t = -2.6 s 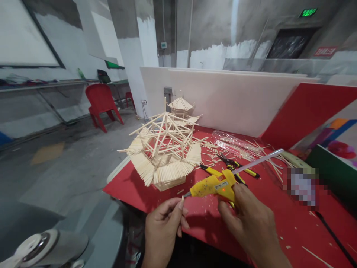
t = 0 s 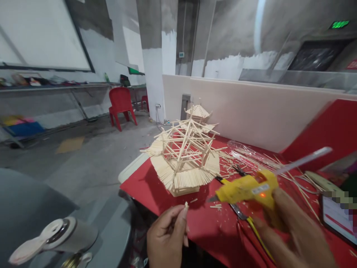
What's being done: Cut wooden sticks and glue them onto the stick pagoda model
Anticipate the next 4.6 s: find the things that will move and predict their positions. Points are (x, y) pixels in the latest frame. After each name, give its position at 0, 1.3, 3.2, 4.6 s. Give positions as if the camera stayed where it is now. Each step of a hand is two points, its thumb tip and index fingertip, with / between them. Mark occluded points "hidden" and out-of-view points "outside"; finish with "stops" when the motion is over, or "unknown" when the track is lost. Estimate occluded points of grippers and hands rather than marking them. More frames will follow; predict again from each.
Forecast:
yellow hot glue gun: hidden (208, 171) (309, 244) (313, 249)
short wooden stick piece: (186, 205) (178, 207) (209, 209) (219, 205)
left hand: (188, 210)/(188, 211) (179, 211)/(181, 213) (212, 214)/(210, 213) (224, 218)/(216, 208)

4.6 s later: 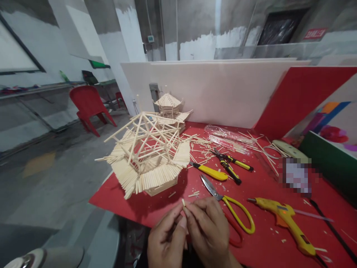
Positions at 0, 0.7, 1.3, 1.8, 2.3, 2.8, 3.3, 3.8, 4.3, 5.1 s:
short wooden stick piece: (184, 203) (138, 197) (128, 197) (125, 197) (129, 195) hidden hidden hidden hidden hidden
right hand: (193, 211)/(186, 205) (150, 204)/(139, 200) (134, 201)/(128, 195) (130, 201)/(125, 196) (143, 203)/(129, 192) (144, 204)/(133, 198) (143, 205)/(132, 199) (142, 204)/(131, 199) (143, 204)/(130, 197) (139, 198)/(133, 193)

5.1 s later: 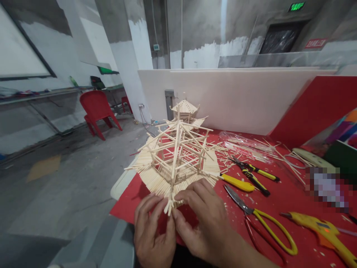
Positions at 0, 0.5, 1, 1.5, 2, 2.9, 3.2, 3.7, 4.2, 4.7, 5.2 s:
right hand: (182, 211)/(177, 205) (182, 210)/(175, 203) (181, 214)/(174, 209) (183, 215)/(175, 209) (187, 218)/(176, 206) (184, 218)/(174, 209) (188, 219)/(173, 202) (187, 221)/(174, 210) (189, 221)/(173, 208) (191, 221)/(173, 202) (207, 219)/(190, 199)

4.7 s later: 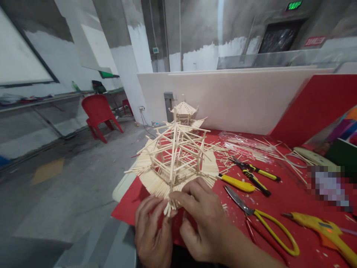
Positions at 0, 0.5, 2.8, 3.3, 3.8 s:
left hand: (167, 211)/(167, 203) (170, 210)/(167, 202) (179, 225)/(176, 212) (152, 195)/(151, 187) (173, 210)/(172, 200)
right hand: (190, 222)/(172, 203) (206, 220)/(189, 200) (212, 213)/(207, 196) (199, 227)/(200, 201) (202, 216)/(203, 192)

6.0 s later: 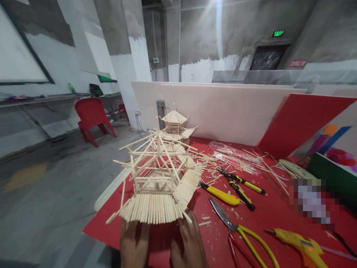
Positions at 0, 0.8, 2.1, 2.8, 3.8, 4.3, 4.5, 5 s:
large unfinished stick pagoda model: (158, 181) (161, 182) (161, 180) (165, 187) (164, 186) (160, 182) stops
right hand: (180, 242)/(179, 216) (181, 235)/(184, 209) (175, 244)/(177, 215) (178, 242)/(176, 220) (186, 232)/(191, 206) (187, 232)/(190, 205) (188, 231)/(191, 204) (189, 226)/(192, 201)

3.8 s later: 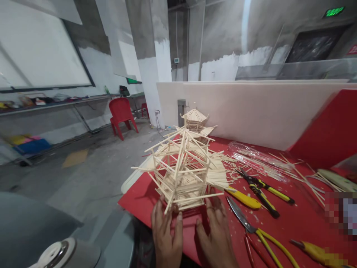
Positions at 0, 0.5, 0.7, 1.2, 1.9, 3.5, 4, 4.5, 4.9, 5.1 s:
large unfinished stick pagoda model: (183, 175) (179, 171) (178, 169) (178, 169) (178, 170) hidden (177, 169) stops
left hand: (176, 217)/(175, 204) (176, 214)/(176, 202) (175, 214)/(179, 206) (176, 213)/(172, 199) (175, 208)/(170, 196) unknown

